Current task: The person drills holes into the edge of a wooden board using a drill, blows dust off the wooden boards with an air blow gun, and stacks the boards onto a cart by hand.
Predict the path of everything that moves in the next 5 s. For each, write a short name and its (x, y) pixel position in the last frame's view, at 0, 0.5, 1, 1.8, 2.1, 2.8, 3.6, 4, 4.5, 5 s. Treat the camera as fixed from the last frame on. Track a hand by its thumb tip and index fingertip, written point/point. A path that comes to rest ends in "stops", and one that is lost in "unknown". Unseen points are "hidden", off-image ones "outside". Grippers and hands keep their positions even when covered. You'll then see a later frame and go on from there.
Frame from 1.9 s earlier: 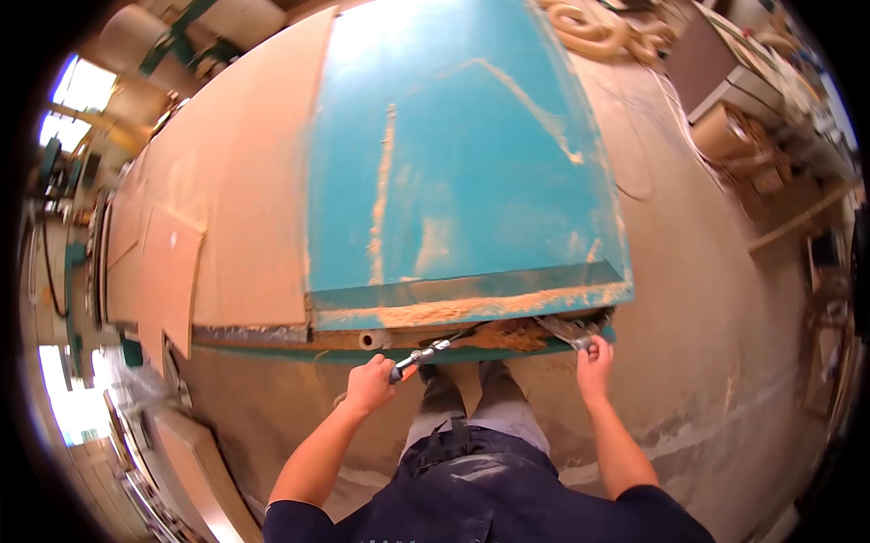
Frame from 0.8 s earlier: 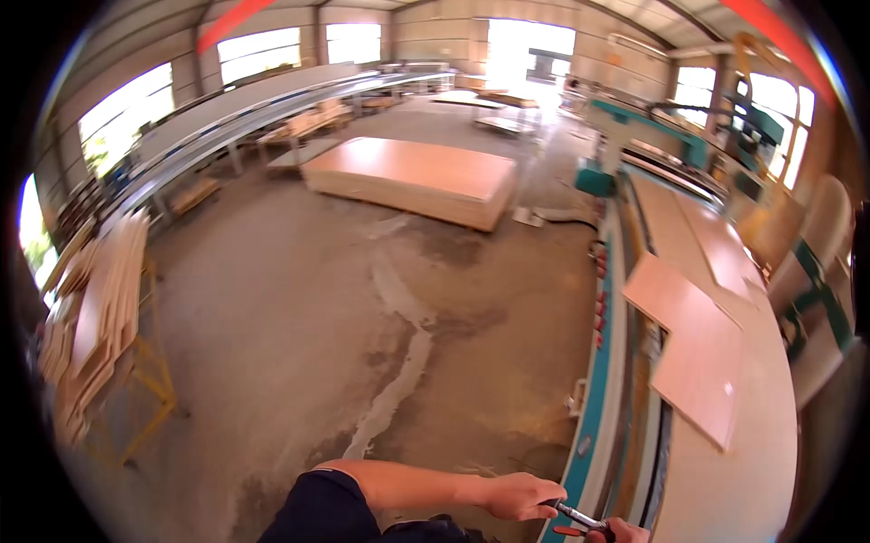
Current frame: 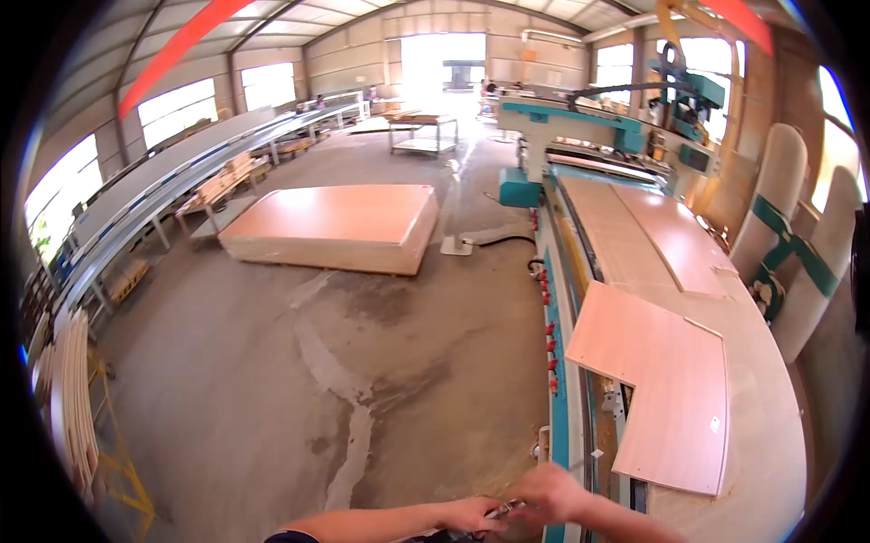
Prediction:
metal air blow gun: (508, 509) (549, 391) (598, 360) (605, 540) outside (593, 480) outside (669, 485) (710, 351) (747, 405)
L-shaped wooden board: (663, 373) (663, 373) (663, 373) (666, 392) (669, 380) (681, 356) (656, 402) (625, 413) (617, 408) (650, 403)
left hand: (504, 523)/(504, 513) (532, 394)/(519, 393) (603, 366)/(594, 376) (583, 334)/(577, 341) (604, 330)/(601, 338) (657, 311)/(653, 320) (580, 395)/(580, 405) (523, 409)/(523, 418) (524, 387)/(524, 394) (576, 382)/(573, 394)
right hand: (524, 502)/(524, 488) (617, 362)/(615, 362) (600, 372)/(598, 375) outside (605, 539)/(608, 540) (600, 485)/(576, 491) outside (678, 485)/(656, 495) (713, 356)/(706, 367) (748, 410)/(738, 418)

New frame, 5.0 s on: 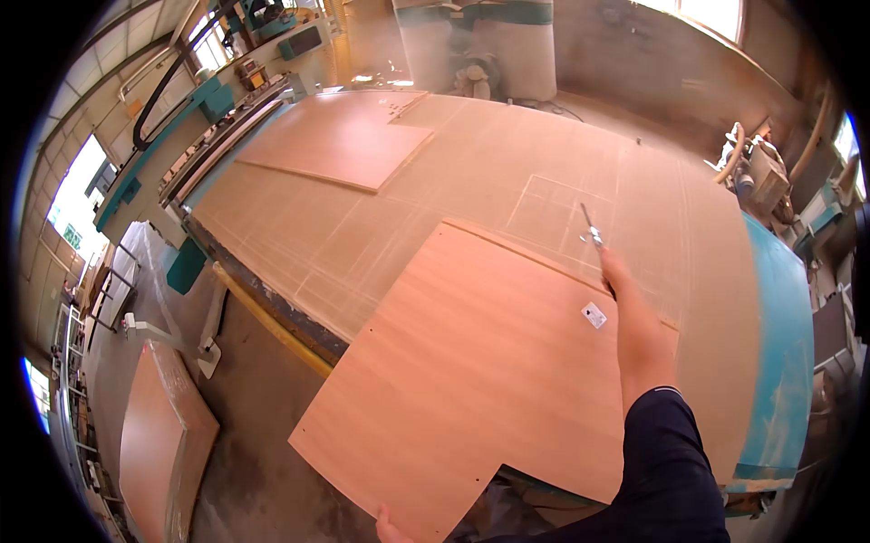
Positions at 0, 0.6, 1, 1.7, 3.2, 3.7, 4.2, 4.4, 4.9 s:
metal air blow gun: (598, 242) (562, 446) (672, 523) (709, 444) hidden hidden hidden hidden hidden
L-shaped wooden board: (476, 367) (498, 364) (472, 389) (436, 478) hidden hidden hidden hidden hidden
left hand: (382, 503)/(397, 497) (389, 468)/(401, 462) (392, 460)/(391, 453) outside unknown
right hand: (604, 247)/(601, 265) (580, 462)/(579, 469) (682, 521)/(662, 532) (704, 457)/(704, 459) unknown

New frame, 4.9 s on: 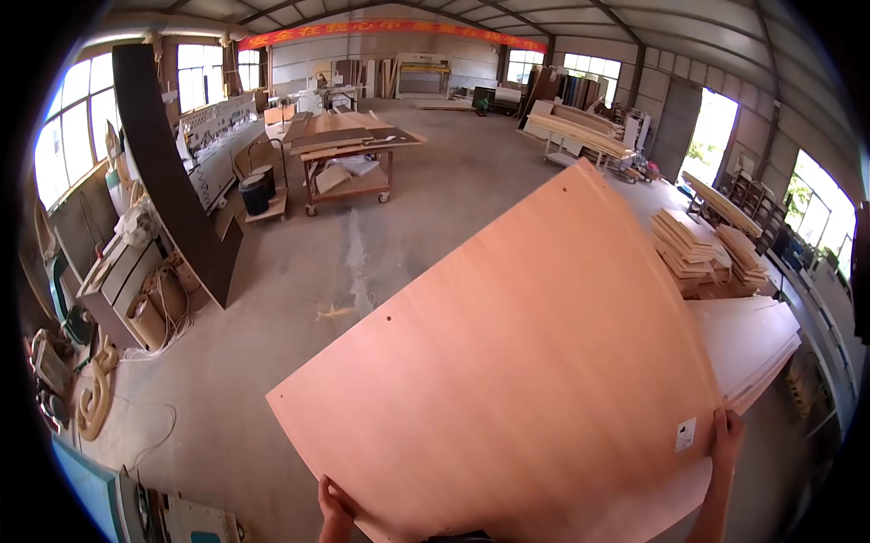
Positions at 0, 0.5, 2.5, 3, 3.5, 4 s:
L-shaped wooden board: (523, 384) (466, 210) hidden (653, 173) (689, 186) (719, 204)
left hand: (322, 477)/(337, 466) (353, 320)/(364, 324) unknown
right hand: (720, 412)/(718, 423) (577, 194)/(585, 203) unknown

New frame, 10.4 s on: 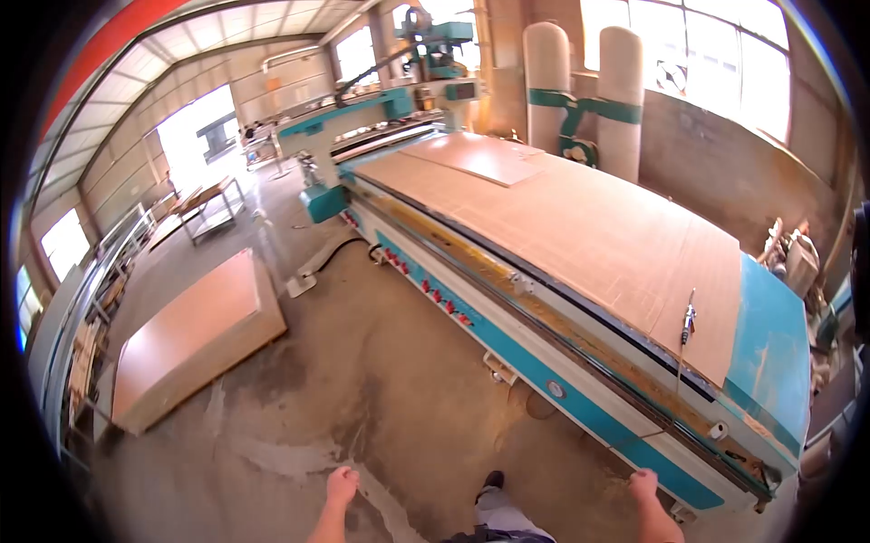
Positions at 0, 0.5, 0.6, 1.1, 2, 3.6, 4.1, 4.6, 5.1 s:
metal air blow gun: (688, 322) (688, 322) (687, 319) (696, 332) (462, 224) (459, 206) (488, 199) (521, 183) (530, 171)
long notched wooden board: (473, 157) (473, 157) (473, 157) (473, 157) (473, 157) (473, 157) (473, 157) (473, 157) (486, 170)
left hand: (356, 478)/(357, 481) (395, 377)/(390, 381) (396, 360)/(391, 363) (454, 357)/(446, 361) (296, 347)/(297, 352) (327, 244)/(327, 246) (412, 196)/(413, 198) (466, 180)/(468, 179) (511, 181)/(511, 176)
right hand: (633, 477)/(635, 476) (673, 345)/(691, 338) (676, 344)/(694, 336) (690, 333)/(694, 334) (452, 213)/(448, 222) (451, 202)/(447, 208) (482, 194)/(481, 199) (516, 177)/(514, 181) (524, 166)/(525, 170)

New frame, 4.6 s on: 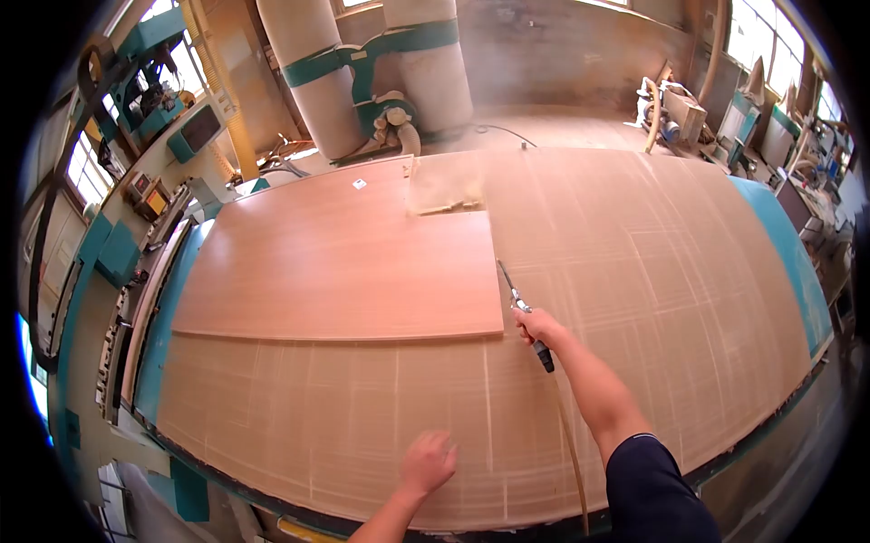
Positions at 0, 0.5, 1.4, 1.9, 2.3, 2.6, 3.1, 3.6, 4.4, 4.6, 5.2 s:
metal air blow gun: (522, 308) (476, 240) (448, 211) (478, 289) (506, 370) (535, 457) (597, 513) outside (411, 406) (408, 349) hidden
long notched wooden board: (340, 258) (344, 273) (343, 280) (334, 316) (329, 342) (324, 367) (335, 368) (329, 418) (319, 464) (322, 460) hidden
left hand: (456, 447)/(449, 436) (499, 319)/(476, 299) (497, 329)/(478, 310) unknown
right hand: (515, 308)/(520, 323) (474, 247)/(486, 255) (449, 222)/(457, 217) unknown

